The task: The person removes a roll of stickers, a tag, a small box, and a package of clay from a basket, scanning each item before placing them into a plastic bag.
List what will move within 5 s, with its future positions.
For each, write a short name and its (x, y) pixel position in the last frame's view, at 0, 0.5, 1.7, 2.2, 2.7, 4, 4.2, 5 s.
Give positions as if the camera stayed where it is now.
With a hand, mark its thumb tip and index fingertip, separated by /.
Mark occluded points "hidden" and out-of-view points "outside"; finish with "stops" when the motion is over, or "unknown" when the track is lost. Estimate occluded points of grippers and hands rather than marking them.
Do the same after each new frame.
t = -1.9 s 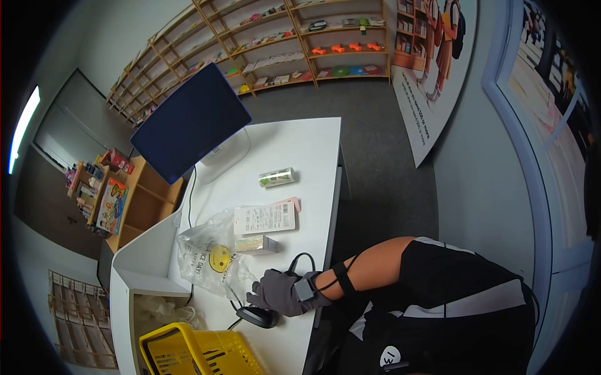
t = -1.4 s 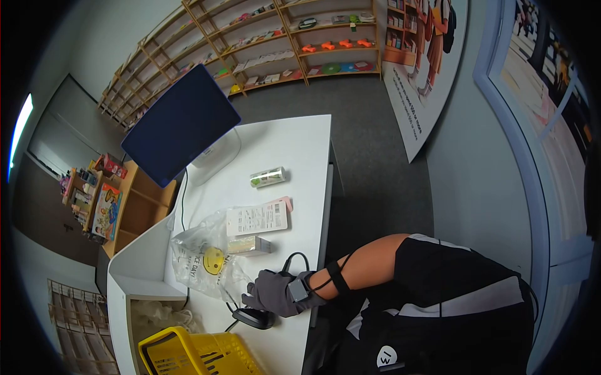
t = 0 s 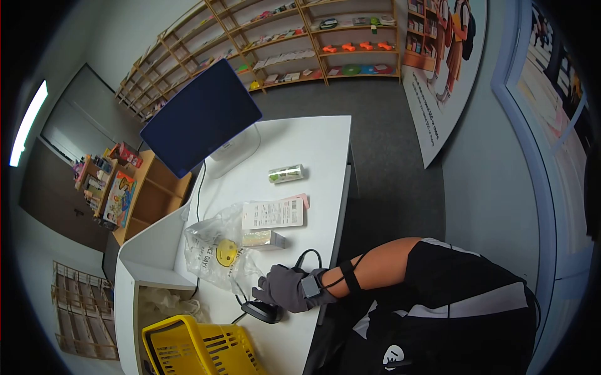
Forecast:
slim yellow Lucky Box: hidden (182, 365) (278, 349) (275, 321) (274, 323) (263, 334) (259, 336) (270, 323)
left hand: (207, 353)/(194, 340) (190, 368)/(174, 353) (284, 351)/(266, 342) (274, 332)/(252, 329) (265, 336)/(261, 331) (266, 332)/(260, 325) (270, 335)/(267, 330) (288, 334)/(279, 338)
right hand: (276, 297)/(258, 290) (276, 296)/(260, 290) (298, 349)/(269, 344) (290, 316)/(285, 307) (293, 309)/(289, 301) (288, 339)/(284, 326) (297, 349)/(295, 333) (265, 333)/(274, 320)

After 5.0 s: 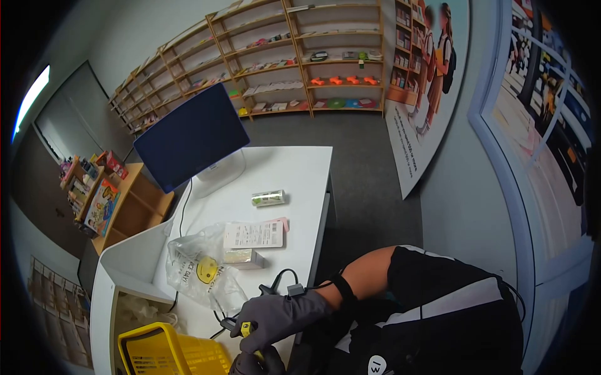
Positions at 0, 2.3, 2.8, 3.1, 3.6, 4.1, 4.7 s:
slim yellow Lucky Box: (249, 336) (240, 354) (239, 347) (239, 348) (238, 347) (239, 348) (234, 352)
black barcode scanner: (231, 324) (221, 306) (247, 286) (247, 298) (251, 293) (254, 302) (242, 327)
left hand: (267, 348)/(258, 352) (256, 369)/(265, 369) (242, 360)/(259, 361) (244, 361)/(259, 360) (244, 361)/(257, 359) (243, 361)/(258, 360) (240, 366)/(258, 363)
right hand: (244, 345)/(253, 334) (243, 301)/(232, 294) (268, 297)/(258, 287) (273, 308)/(258, 299) (277, 306)/(259, 296) (274, 303)/(257, 292) (253, 318)/(236, 304)

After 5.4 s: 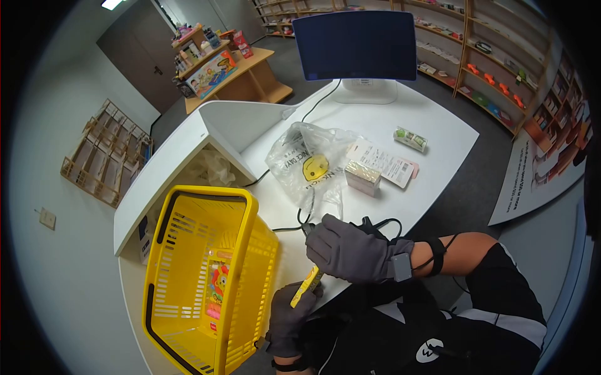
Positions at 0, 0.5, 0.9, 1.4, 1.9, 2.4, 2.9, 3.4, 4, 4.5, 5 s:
slim yellow Lucky Box: (308, 283) (331, 246) (382, 199) (377, 201) (389, 197) stops
yellow clay package with lion picture: (218, 287) (218, 287) (218, 287) (218, 287) (218, 287) (218, 287) (224, 277) (181, 271) (270, 301) (369, 256) (362, 251)
left hand: (310, 291)/(316, 289) (307, 294)/(316, 286) (310, 291)/(318, 286) (312, 290)/(318, 286) (300, 374)/(289, 365) (199, 303)/(181, 282) (233, 301)/(204, 264) (187, 280)/(185, 243) (266, 337)/(205, 240) (355, 270)/(335, 246) (350, 307)/(283, 270)
right hand: (326, 252)/(316, 240) (360, 232)/(365, 227) (403, 204)/(409, 200) (393, 214)/(393, 198) (346, 244)/(324, 221) (347, 242)/(323, 219) (348, 243)/(326, 219) (348, 243)/(329, 221) (334, 269)/(318, 211) (364, 287)/(353, 248) (350, 258)/(336, 235)

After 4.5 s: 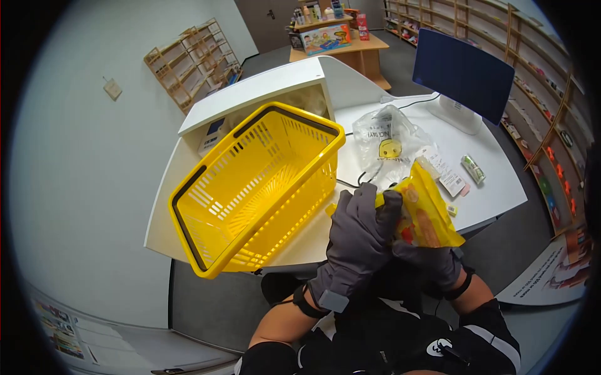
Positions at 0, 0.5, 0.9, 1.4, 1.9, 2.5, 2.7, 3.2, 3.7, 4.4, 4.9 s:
black barcode scanner: (372, 205) (372, 205) (372, 205) (374, 205) (376, 204) (424, 176) (418, 183) (420, 184) (426, 185) (422, 188) (422, 186)
yellow clay package with lion picture: (413, 214) (410, 207) (365, 213) (351, 205) (346, 208) (350, 214) stops
left hand: (394, 226)/(399, 183) (377, 250)/(352, 183) (344, 244)/(328, 206) (334, 241)/(325, 207) (322, 248)/(311, 211) (325, 248)/(319, 216) (327, 248)/(320, 217) stops
right hand: (392, 247)/(403, 205) (397, 212)/(398, 184) (362, 243)/(352, 238) (373, 221)/(370, 193) (384, 216)/(382, 192) (425, 199)/(422, 182) (421, 207)/(417, 190) (422, 207)/(420, 186) (428, 203)/(427, 191) (424, 209)/(422, 192) (422, 208)/(421, 191)

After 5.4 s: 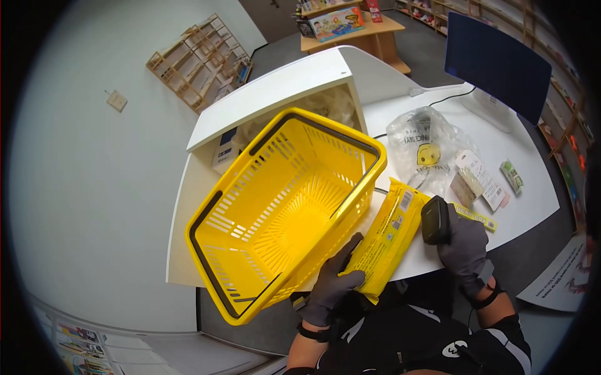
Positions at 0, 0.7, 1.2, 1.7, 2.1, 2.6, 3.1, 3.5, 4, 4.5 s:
yellow clay package with lion picture: (388, 239) (387, 230) (392, 229) (383, 233) (384, 232) (368, 227) (357, 225) (362, 229) stops
clear smiley-face plastic bag: (425, 150) (425, 150) (425, 150) (425, 150) (425, 150) (425, 150) (425, 150) (425, 150) (421, 146) (410, 117)
yellow shopping basket: (285, 214) (285, 214) (285, 214) (285, 214) (285, 214) (276, 209) (264, 208) stops
left hand: (362, 276)/(356, 238) (365, 274)/(357, 237) (369, 270)/(361, 233) (356, 270)/(350, 237) (357, 271)/(351, 237) (338, 257)/(339, 230) (321, 251)/(325, 228) (336, 259)/(328, 232) stops
right hand: (441, 237)/(442, 214) (441, 234)/(445, 207) (440, 233)/(443, 207) (434, 234)/(434, 210) (435, 237)/(439, 204) (437, 231)/(441, 204) (437, 232)/(440, 207) (441, 242)/(441, 210) (441, 181)/(438, 159) (429, 127)/(430, 126)

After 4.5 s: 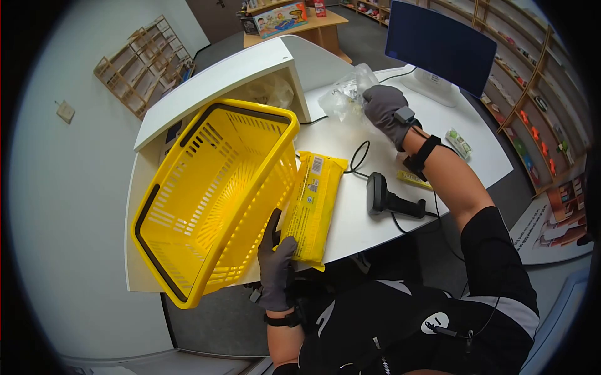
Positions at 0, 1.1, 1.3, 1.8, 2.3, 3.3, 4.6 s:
yellow clay package with lion picture: (313, 209) (314, 208) (314, 209) (313, 229) (304, 237) (328, 205) (347, 130)
clear smiley-face plastic bag: (351, 97) (404, 53) (391, 47) (337, 130) (341, 135) (340, 103) (341, 112)
left hand: (292, 240)/(276, 214) (292, 240)/(276, 213) (292, 240)/(276, 214) (290, 259)/(275, 233) (274, 277)/(261, 245) (292, 235)/(292, 208) (349, 129)/(334, 119)
right hand: (370, 102)/(371, 103) (406, 50)/(406, 44) (403, 40)/(397, 32) (342, 148)/(347, 133) (396, 147)/(393, 125) (374, 118)/(384, 127) (377, 132)/(375, 144)

